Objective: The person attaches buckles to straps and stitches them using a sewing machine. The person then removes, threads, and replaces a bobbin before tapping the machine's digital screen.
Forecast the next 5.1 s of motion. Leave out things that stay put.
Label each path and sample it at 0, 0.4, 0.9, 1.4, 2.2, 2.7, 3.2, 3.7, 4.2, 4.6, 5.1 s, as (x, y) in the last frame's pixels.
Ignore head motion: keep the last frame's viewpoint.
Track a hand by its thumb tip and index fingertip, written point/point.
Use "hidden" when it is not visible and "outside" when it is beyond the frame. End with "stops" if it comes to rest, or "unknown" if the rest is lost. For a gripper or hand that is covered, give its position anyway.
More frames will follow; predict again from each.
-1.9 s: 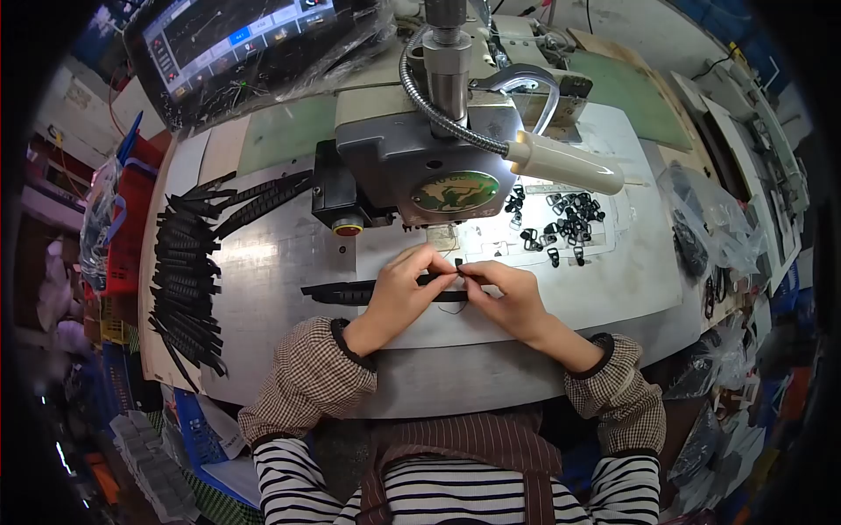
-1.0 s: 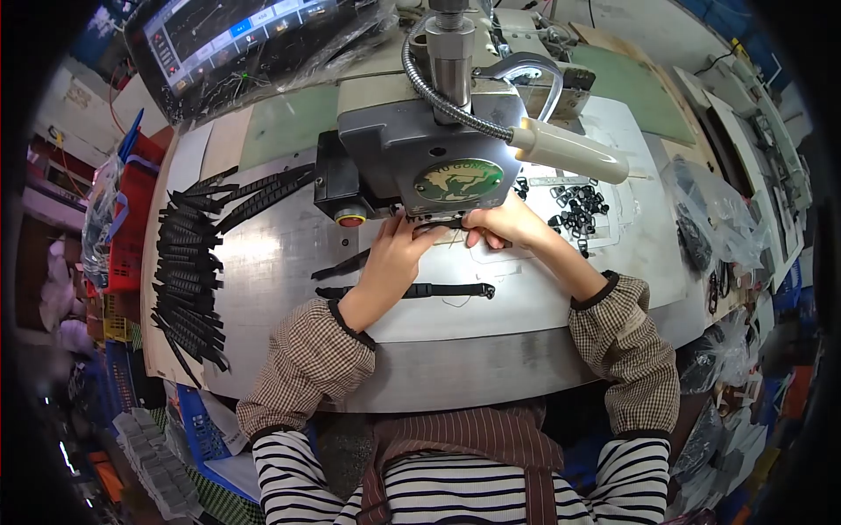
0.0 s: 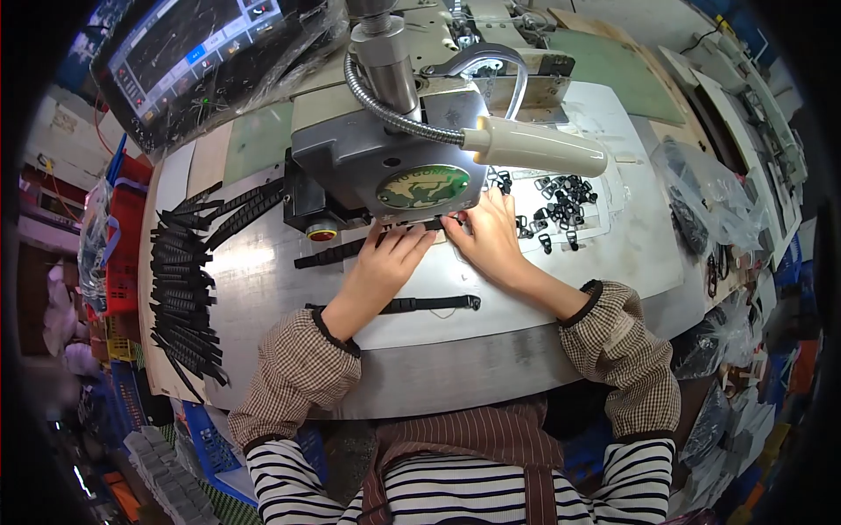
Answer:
black ribbed strap: (367, 244) (373, 236) (373, 229) (370, 230) (353, 315) (376, 281) (383, 277) (374, 277) (381, 276) (367, 275) (368, 276)
small black buckle: hidden hidden hidden hidden (335, 368) (339, 258) (324, 282) (312, 282) (313, 281) (303, 283) (306, 278)
small black buckle: hidden hidden hidden hidden hidden hidden (547, 223) (474, 276) (484, 297) (470, 261) (463, 265)
left hand: (403, 255)/(431, 232) (405, 263)/(428, 226) (404, 264)/(426, 224) (434, 275)/(445, 241) (320, 367)/(337, 376) (442, 281)/(443, 280) (460, 276)/(465, 263) (461, 282)/(463, 272) (469, 288)/(460, 271) (451, 269)/(447, 258) (451, 274)/(451, 262)
right hand: (448, 222)/(456, 218) (447, 216)/(457, 212) (447, 213)/(458, 208) (460, 231)/(460, 221) (356, 265)/(359, 264) (471, 280)/(470, 274) (547, 231)/(556, 226) (490, 273)/(487, 262) (490, 307)/(498, 305) (474, 274)/(484, 274) (466, 282)/(472, 276)

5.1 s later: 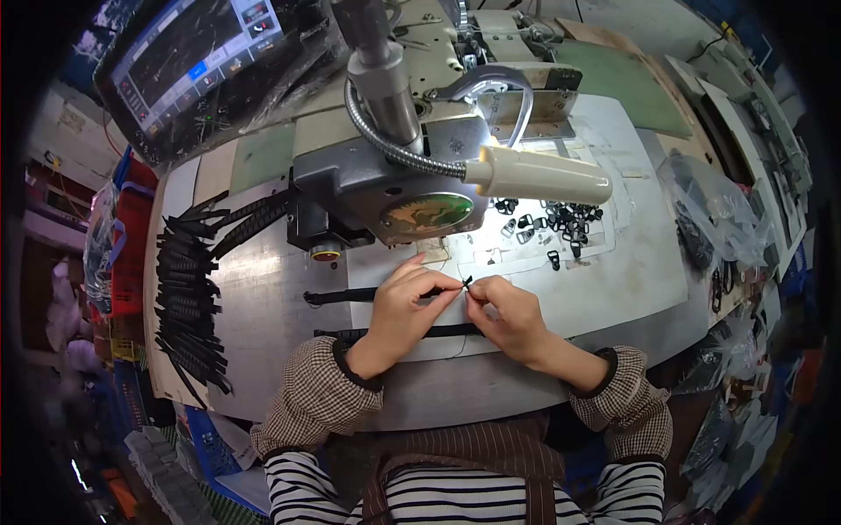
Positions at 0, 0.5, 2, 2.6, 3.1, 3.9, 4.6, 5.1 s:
black ribbed strap: (372, 294) (362, 298) (376, 258) (371, 253) (352, 263) (345, 313) stops
black ribbed strap: hidden hidden hidden hidden (251, 225) (400, 293) (405, 289) (396, 287)
small black buckle: (310, 298) (301, 300) (312, 290) (303, 279) (302, 284) stops
small black buckle: (467, 283) (454, 305) hidden hidden hidden (459, 326) stops
small black buckle: hidden hidden hidden hidden hidden (582, 251) (477, 350) (499, 295)
left hand: (454, 293)/(454, 282) (443, 309)/(440, 298) (413, 277)/(436, 246) (407, 282)/(436, 249) (318, 230)/(317, 225) (426, 299)/(429, 286) (473, 351)/(478, 351) (476, 305)/(468, 297)
right hand: (470, 301)/(476, 295) (465, 310)/(460, 305) (456, 234)/(461, 230) (455, 235)/(461, 230) (467, 246)/(464, 237) (591, 262)/(593, 256) (479, 363)/(477, 342) (504, 304)/(510, 304)

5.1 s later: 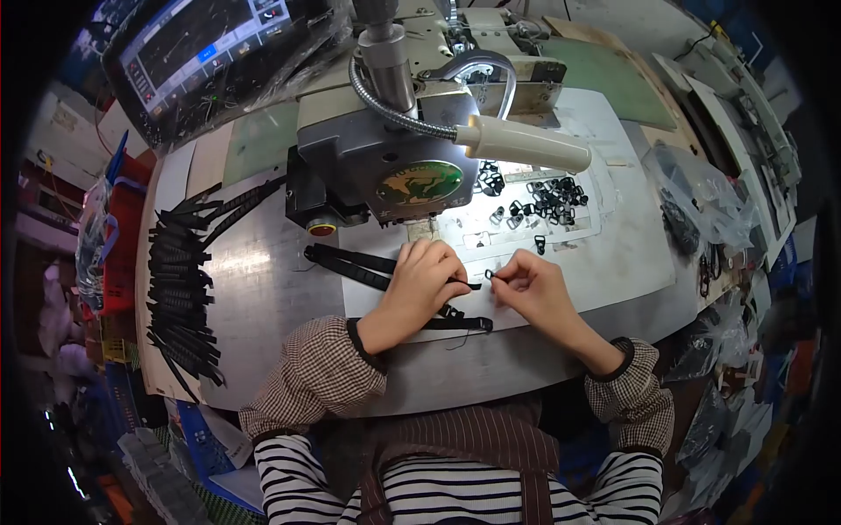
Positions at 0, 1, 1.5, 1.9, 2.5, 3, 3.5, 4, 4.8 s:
black ribbed strap: (389, 266) (366, 260) (364, 263) (353, 247) (362, 240) (367, 233) (365, 232) (362, 234) (346, 313)
small black buckle: (489, 274) (449, 257) (443, 270) (440, 223) (440, 222) hidden hidden hidden (325, 359)
left hand: (466, 284)/(459, 278) (443, 266)/(436, 259) (428, 277)/(426, 266) (395, 247)/(418, 229) (406, 257)/(425, 234) (399, 264)/(423, 230) (397, 263)/(423, 230) (413, 249)/(438, 243) (314, 350)/(321, 356)
right hand: (494, 283)/(500, 283) (455, 270)/(456, 260) (450, 271)/(451, 270) (440, 218)/(447, 227) (443, 221)/(451, 217) (443, 216)/(450, 211) (443, 216)/(451, 212) (454, 235)/(452, 225) (356, 279)/(360, 276)

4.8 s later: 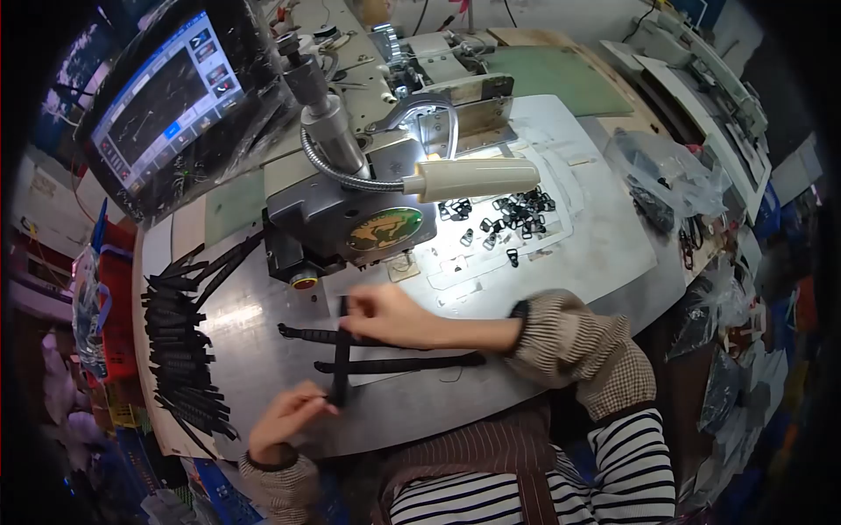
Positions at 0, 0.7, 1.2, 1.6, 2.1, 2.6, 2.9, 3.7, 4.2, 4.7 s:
black ribbed strap: (342, 354) (365, 313) (372, 310) (365, 311) (375, 310) (362, 311) (356, 313) (341, 306) (339, 295) (339, 296)
small black buckle: (330, 400) (308, 315) (305, 315) (304, 315) (303, 316) (302, 320) (298, 320) (287, 320) stops
small black buckle: hidden (484, 282) (462, 299) (449, 311) (467, 298) (448, 288) (439, 294) (418, 264) (415, 255) (412, 255)
left hand: (317, 393)/(325, 398) (432, 312)/(427, 305) (450, 299)/(450, 292) (434, 317)/(439, 306) (446, 303)/(441, 290) (437, 295)/(432, 290) (429, 304)/(427, 298) (388, 291)/(395, 281) (381, 283)/(401, 262) (381, 285)/(401, 261)
right hand: (345, 322)/(348, 317) (483, 292)/(490, 284) (468, 306)/(474, 296) (449, 295)/(433, 308) (473, 305)/(480, 304) (450, 301)/(459, 297) (446, 312)/(447, 302) (420, 259)/(420, 264) (416, 250)/(418, 259) (421, 251)/(427, 260)

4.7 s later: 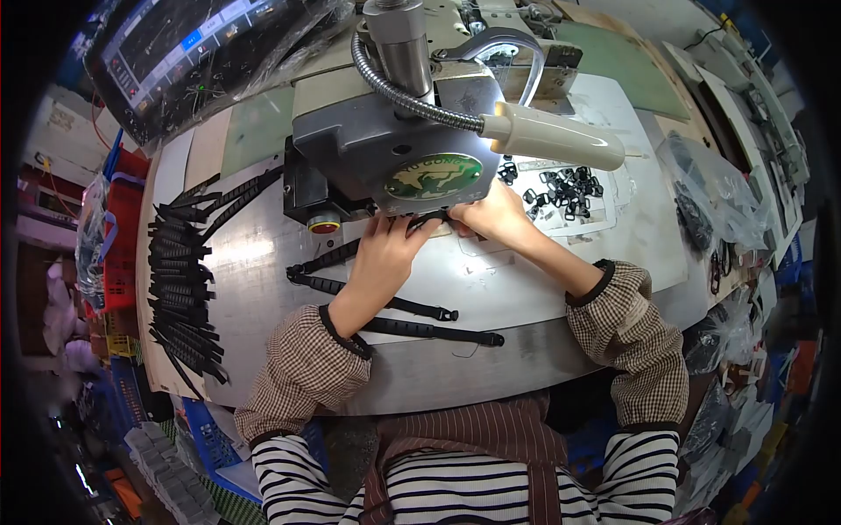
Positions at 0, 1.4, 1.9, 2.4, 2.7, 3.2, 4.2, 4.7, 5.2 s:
black ribbed strap: (368, 297) (368, 297) (368, 297) (368, 297) (368, 297) (368, 297) (411, 390) hidden hidden
black ribbed strap: (417, 329) (417, 329) (417, 329) (417, 329) (417, 329) (417, 329) (438, 380) hidden hidden
black ribbed strap: (359, 245) (371, 227) (372, 224) (373, 247) (371, 262) (376, 269) (423, 390) hidden hidden
small black buckle: (292, 269) (300, 253) (298, 244) (306, 233) (324, 237) hidden hidden hidden hidden
small black buckle: (447, 214) hidden hidden (453, 239) (448, 251) (458, 315) hidden hidden hidden
left hand: (407, 240)/(434, 218) (413, 253)/(431, 218) (408, 252)/(426, 222) (431, 251)/(428, 242) (430, 268)/(426, 259) (429, 313)/(455, 313) (261, 196)/(244, 182) (164, 350)/(163, 354) (160, 351)/(173, 342)
right hand: (457, 211)/(461, 222) (450, 210)/(461, 206) (457, 214)/(462, 204) (456, 241)/(456, 238) (449, 274)/(460, 265) (491, 257)/(507, 262) (490, 393)/(469, 380) (551, 435)/(537, 390) (164, 320)/(165, 283)

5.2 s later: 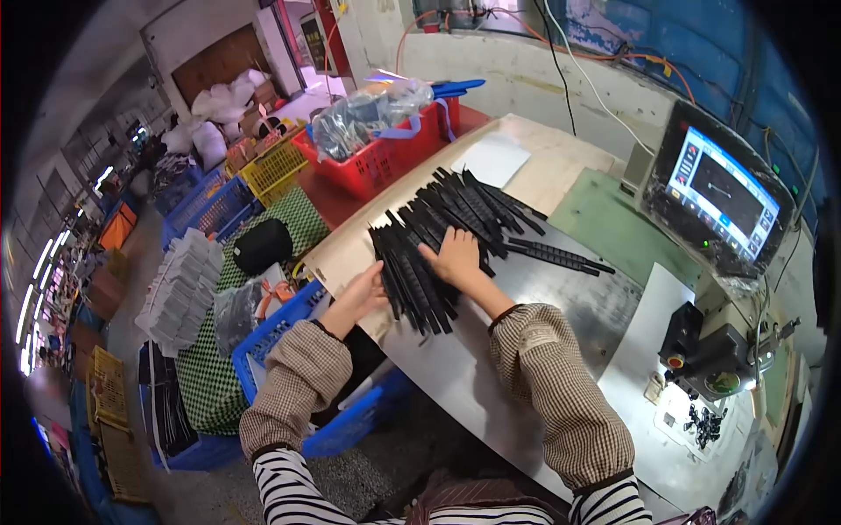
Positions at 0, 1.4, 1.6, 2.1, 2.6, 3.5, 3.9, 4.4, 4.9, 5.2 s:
black ribbed strap: hidden hidden (535, 366) (557, 363) (655, 401) (680, 403) (680, 403) (664, 398) stops
bunch of black straps: (418, 276) (536, 311) (542, 302) stops
small black buckle: hidden hidden hidden hidden (693, 416) (665, 435) (640, 454) (664, 421) (662, 418) (652, 428)
left hand: (378, 260)/(396, 269) (514, 354)/(513, 332) (535, 375)/(543, 357) (564, 377)/(568, 372) (639, 430)/(647, 424) (660, 435)/(666, 431) (640, 447)/(649, 439) (655, 419)/(656, 414) (656, 421)/(660, 415) (647, 428)/(652, 419)
right hand: (419, 251)/(449, 232) (570, 321)/(577, 292) (594, 424)/(596, 405) (691, 439)/(691, 433) (693, 422)/(695, 420) (671, 431)/(660, 427) (643, 460)/(645, 461) (658, 430)/(662, 433) (657, 430)/(662, 420) (655, 433)/(652, 429)

